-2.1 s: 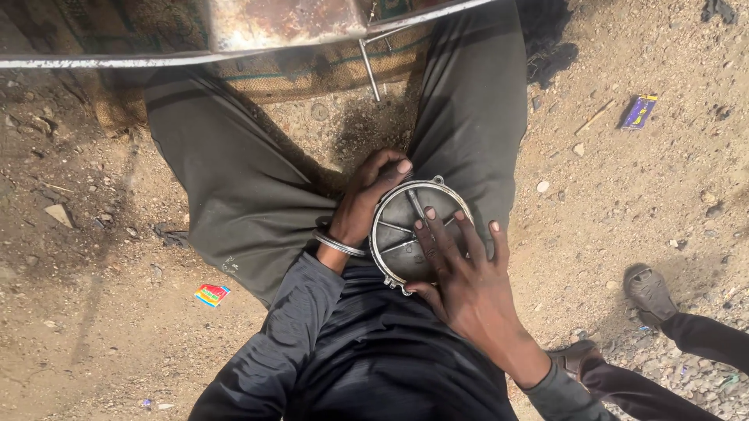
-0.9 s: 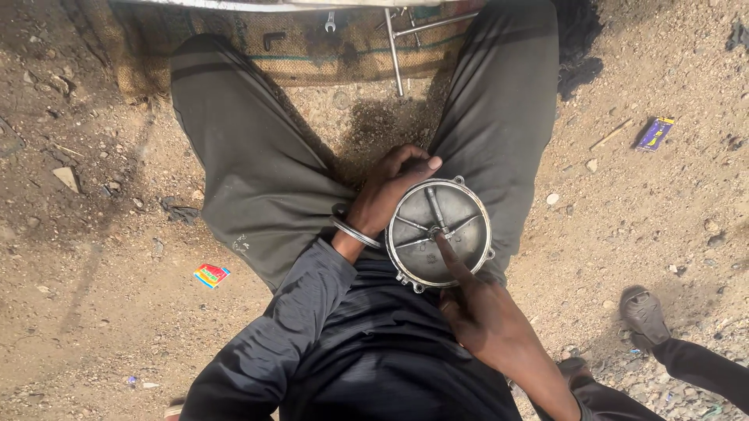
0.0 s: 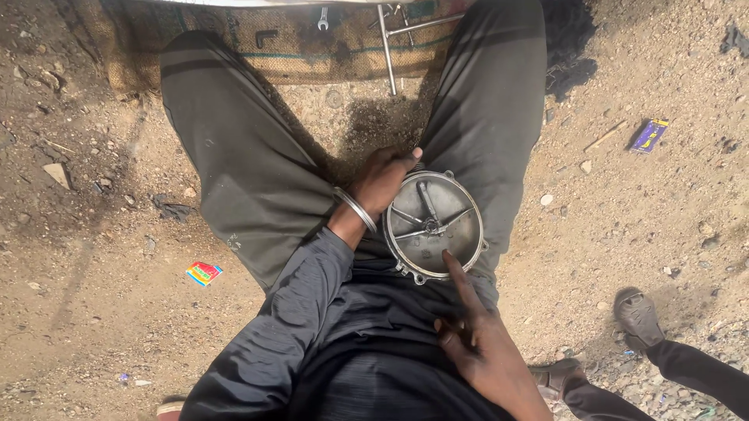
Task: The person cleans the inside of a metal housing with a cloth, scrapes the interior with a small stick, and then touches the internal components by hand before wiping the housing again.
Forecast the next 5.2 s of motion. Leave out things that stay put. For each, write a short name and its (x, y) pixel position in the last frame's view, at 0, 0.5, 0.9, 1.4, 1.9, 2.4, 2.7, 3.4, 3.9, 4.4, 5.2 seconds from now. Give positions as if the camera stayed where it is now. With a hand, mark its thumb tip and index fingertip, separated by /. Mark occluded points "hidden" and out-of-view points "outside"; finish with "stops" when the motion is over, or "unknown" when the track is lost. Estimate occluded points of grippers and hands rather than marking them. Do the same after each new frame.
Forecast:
round metal housing: (433, 226) (439, 232) (440, 232) (438, 230) (431, 236) (418, 235) (423, 227) (432, 242) (430, 232) (427, 224) (432, 227)
small thin stick: hidden hidden hidden hidden hidden hidden hidden (432, 245) (433, 240) (426, 228) hidden
left hand: (419, 152)/(416, 169) (426, 152)/(412, 165) (425, 155)/(411, 163) (419, 155)/(407, 165) (423, 163)/(412, 173) (419, 171)/(412, 174) (422, 158)/(418, 171) (431, 182)/(430, 175) (432, 173)/(429, 168) (428, 165)/(425, 160) (430, 198)/(437, 170)
right hand: (439, 331)/(455, 251) (482, 319)/(481, 264) (475, 310)/(464, 247) (449, 294)/(440, 228) (516, 113)/(512, 81) outside (439, 25)/(442, 12) (433, 252)/(438, 236) (438, 247)/(434, 227) (439, 243)/(426, 219) (441, 237)/(492, 180)

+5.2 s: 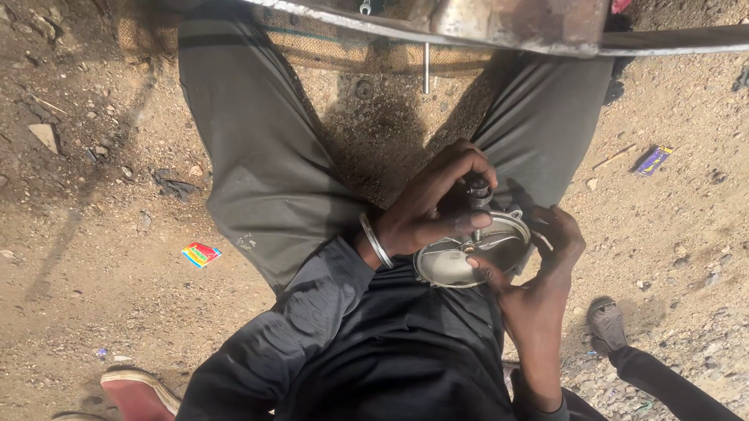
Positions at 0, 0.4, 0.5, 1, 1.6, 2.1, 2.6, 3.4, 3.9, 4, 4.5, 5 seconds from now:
round metal housing: (472, 248) (479, 260) (478, 259) (480, 260) (478, 252) (466, 244) (457, 234) (458, 238) (462, 243) (457, 245) (468, 263) (470, 265)
left hand: (484, 223)/(484, 188) (493, 180)/(493, 168) (490, 174)/(495, 173) (501, 214)/(498, 170) (482, 191)/(479, 168) (458, 170)/(462, 168) (437, 158)/(448, 167) (439, 160)/(449, 167) (443, 160)/(442, 164) (446, 163)/(438, 178) (491, 223)/(474, 185) (480, 194)/(485, 183)
right hand: (473, 254)/(542, 208) (469, 262)/(553, 199) (468, 261)/(554, 200) (467, 262)/(541, 200) (478, 268)/(529, 240) (480, 282)/(477, 242) (476, 281)/(465, 247) (442, 287)/(454, 251) (472, 250)/(546, 200) (471, 252)/(548, 190) (457, 269)/(534, 196) (457, 269)/(536, 196)

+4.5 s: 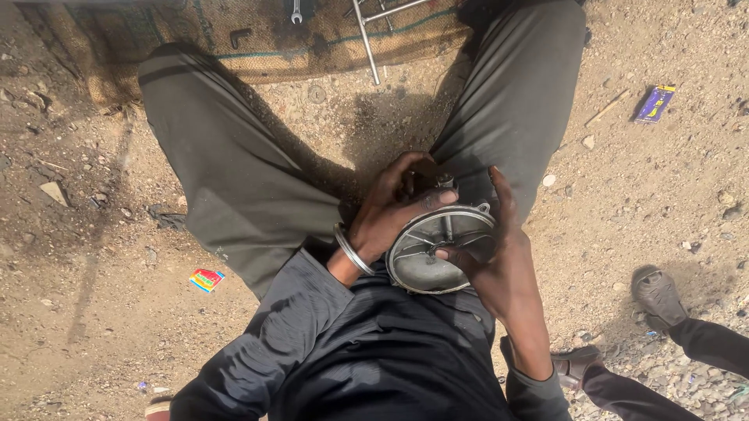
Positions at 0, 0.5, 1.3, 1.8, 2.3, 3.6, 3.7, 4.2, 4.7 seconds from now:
round metal housing: (442, 248) (443, 249) (439, 249) (444, 253) (447, 260) (443, 245) (443, 244) (430, 228) (418, 219)
dark cloth rag: (576, 4) (576, 4) (576, 4) (576, 4) (576, 4) (576, 4) (576, 4) (576, 4) outside
left hand: (451, 204)/(439, 171) (432, 177)/(449, 166) (422, 162)/(413, 182) (438, 172)/(425, 183) (445, 182)/(474, 168) (436, 171)/(452, 166) (435, 169)/(451, 166) (401, 152)/(422, 151) (382, 142)/(403, 147)
right hand: (435, 256)/(496, 169) (434, 256)/(494, 169) (431, 258)/(499, 170) (435, 262)/(506, 175) (439, 262)/(515, 178) (441, 254)/(525, 170) (441, 254)/(520, 169) (592, 83)/(651, 40) (528, 33)/(536, 26)

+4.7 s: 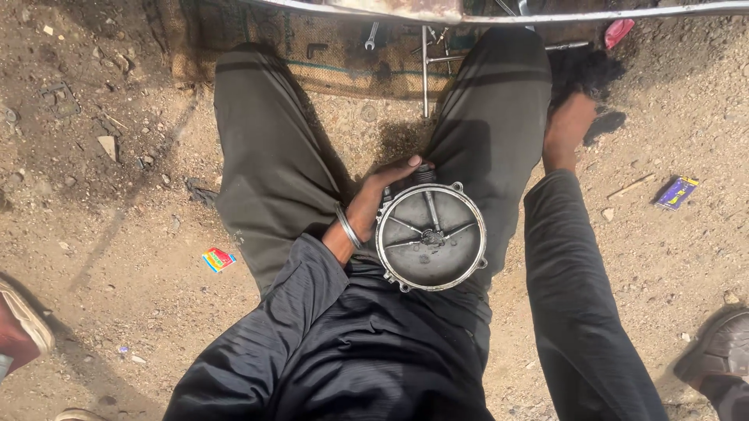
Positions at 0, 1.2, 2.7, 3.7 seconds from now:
dark cloth rag: (588, 74) (570, 104) (563, 126) (556, 127)
right hand: (561, 100)/(569, 95) (538, 104)/(543, 120) (541, 123)/(538, 123) (525, 126)/(530, 130)

